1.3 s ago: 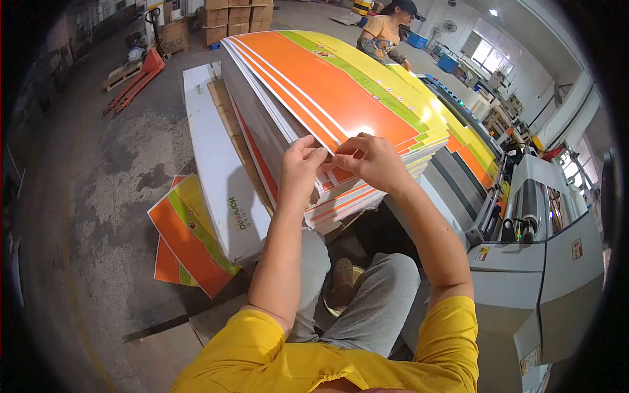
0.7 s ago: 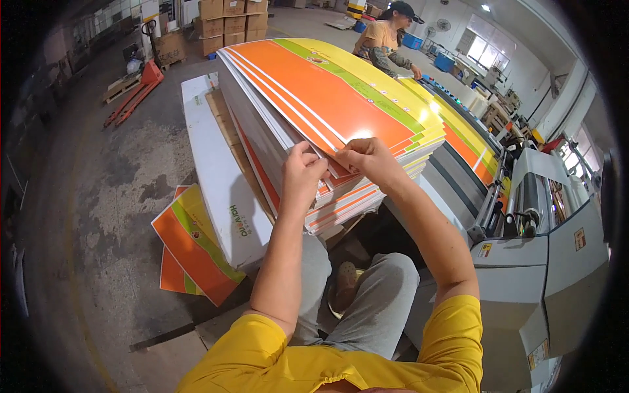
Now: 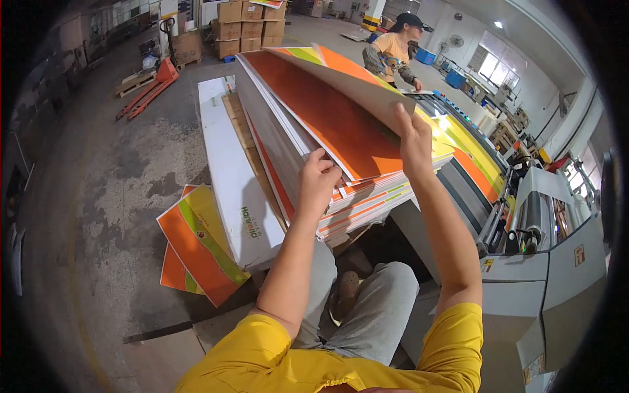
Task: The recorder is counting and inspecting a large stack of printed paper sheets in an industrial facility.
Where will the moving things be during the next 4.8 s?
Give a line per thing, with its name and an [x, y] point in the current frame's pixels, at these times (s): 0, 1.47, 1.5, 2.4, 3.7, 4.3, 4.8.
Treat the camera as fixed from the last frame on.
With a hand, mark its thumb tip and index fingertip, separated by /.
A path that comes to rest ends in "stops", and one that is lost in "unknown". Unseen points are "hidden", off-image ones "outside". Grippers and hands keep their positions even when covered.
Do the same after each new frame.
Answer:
orange, green and yellow printed sheets: [349, 83] [351, 104] [351, 104] [349, 101] [369, 107] [362, 107] [357, 107]
left hand: [338, 168]/[327, 151] [331, 157]/[336, 150] [331, 156]/[336, 150] [340, 166]/[331, 153] [334, 191]/[328, 183] [347, 173]/[338, 173] [319, 148]/[320, 143]
right hand: [394, 110]/[384, 114] [350, 167]/[356, 164] [350, 167]/[356, 165] [361, 160]/[356, 153] [372, 142]/[366, 138] [364, 159]/[358, 149] [343, 158]/[350, 157]

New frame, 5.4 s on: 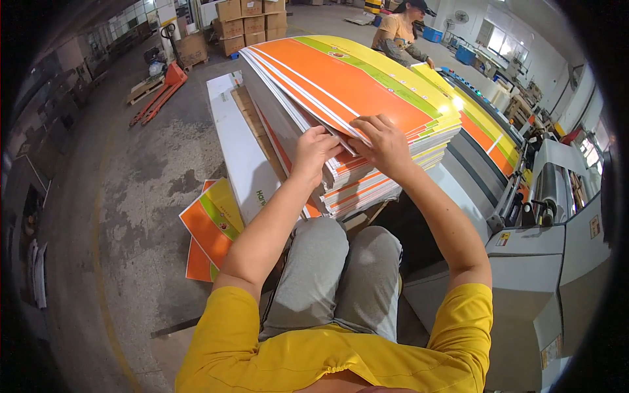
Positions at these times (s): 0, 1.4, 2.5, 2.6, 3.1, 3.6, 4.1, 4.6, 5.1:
orange, green and yellow printed sheets: [354, 84] [358, 68] [351, 82] [351, 82] [347, 68] [348, 82] [355, 67] [347, 81] [352, 82]
left hand: [337, 135]/[332, 127] [346, 141]/[347, 136] [336, 134]/[335, 127] [337, 136]/[333, 127] [339, 131]/[343, 136] [343, 140]/[345, 144] [347, 138]/[346, 136] [346, 140]/[347, 138] [335, 130]/[337, 125]
right hand: [356, 132]/[356, 123] [390, 84]/[377, 89] [357, 130]/[361, 138] [358, 129]/[362, 136] [387, 92]/[372, 98] [362, 136]/[357, 129] [389, 90]/[373, 96] [362, 142]/[358, 134] [353, 138]/[357, 142]

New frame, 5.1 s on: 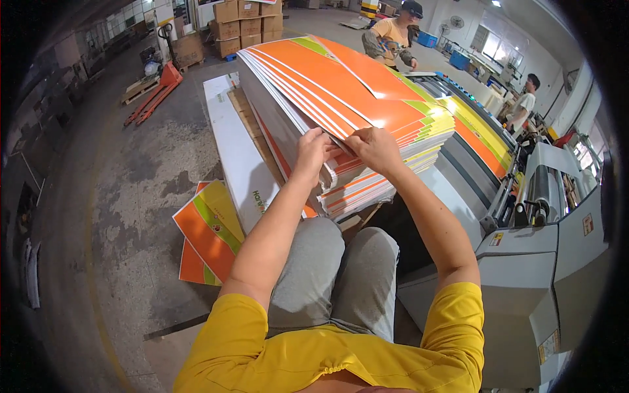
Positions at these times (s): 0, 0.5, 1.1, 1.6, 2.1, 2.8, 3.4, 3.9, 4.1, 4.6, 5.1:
orange, green and yellow printed sheets: [349, 84] [365, 81] [364, 89] [350, 87] [359, 86] [359, 86] [369, 75] [350, 86] [346, 84] stops
left hand: [331, 132]/[333, 127] [329, 137]/[321, 128] [332, 138]/[321, 129] [323, 131]/[326, 128] [334, 136]/[321, 126] [336, 140]/[336, 149] [338, 142]/[339, 137] [338, 143]/[342, 138] [337, 142]/[341, 139] [327, 135]/[315, 125] [325, 130]/[330, 124]
right hand: [349, 140]/[353, 144] [362, 108]/[357, 113] [355, 141]/[349, 134] [347, 143]/[351, 144] [352, 136]/[356, 126] [354, 136]/[351, 130] [380, 91]/[367, 93] [353, 148]/[349, 137] [358, 147]/[353, 137] [350, 155]/[349, 145] [352, 141]/[350, 130]

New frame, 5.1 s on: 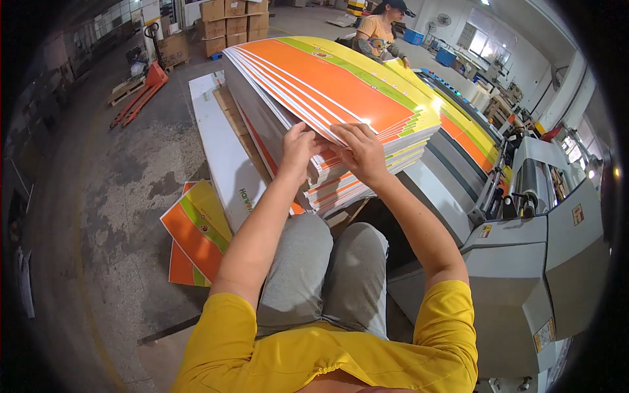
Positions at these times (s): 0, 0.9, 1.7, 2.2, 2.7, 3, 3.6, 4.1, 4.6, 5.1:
left hand: [313, 127]/[317, 121] [318, 162]/[315, 149] [327, 144]/[318, 144] [308, 132]/[306, 126] [308, 131]/[305, 126] [313, 128]/[302, 123] [312, 130]/[318, 133] [311, 128]/[318, 130] [318, 132]/[323, 140] [319, 138]/[322, 143]
right hand: [339, 137]/[338, 126] [342, 123]/[338, 118] [341, 136]/[337, 130] [339, 134]/[338, 133] [336, 124]/[345, 122] [338, 117]/[338, 116] [342, 133]/[332, 123] [327, 132]/[336, 135] [342, 116]/[341, 109] [340, 131]/[334, 123]

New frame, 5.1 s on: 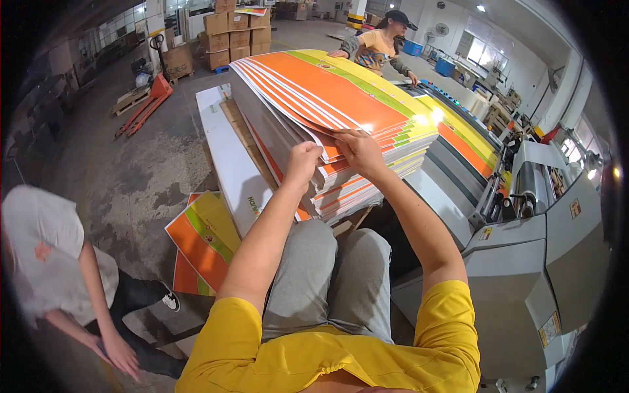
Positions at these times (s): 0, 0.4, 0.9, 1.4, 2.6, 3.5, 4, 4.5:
left hand: [321, 149]/[324, 153] [314, 136]/[322, 137] [312, 144]/[296, 134] [314, 141]/[313, 136] [315, 141]/[310, 136] [317, 142]/[317, 140] [319, 150]/[318, 152] [321, 151]/[318, 153]
right hand: [341, 141]/[335, 133] [334, 148]/[334, 130] [333, 140]/[328, 135] [329, 147]/[334, 147] [337, 141]/[333, 135] [336, 137]/[339, 133] [356, 104]/[349, 105] [336, 148]/[330, 140]

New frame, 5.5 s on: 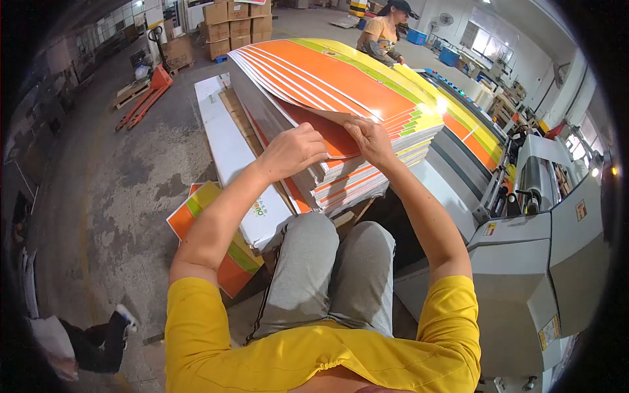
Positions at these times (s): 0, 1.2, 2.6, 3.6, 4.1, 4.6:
left hand: [324, 158]/[320, 153] [312, 132]/[313, 130] [321, 143]/[323, 147] [318, 141]/[323, 140] stops
right hand: [347, 125]/[344, 121] [327, 140]/[338, 140] [344, 119]/[342, 112] [346, 115]/[347, 110] [354, 134]/[348, 130] [343, 138]/[340, 139]

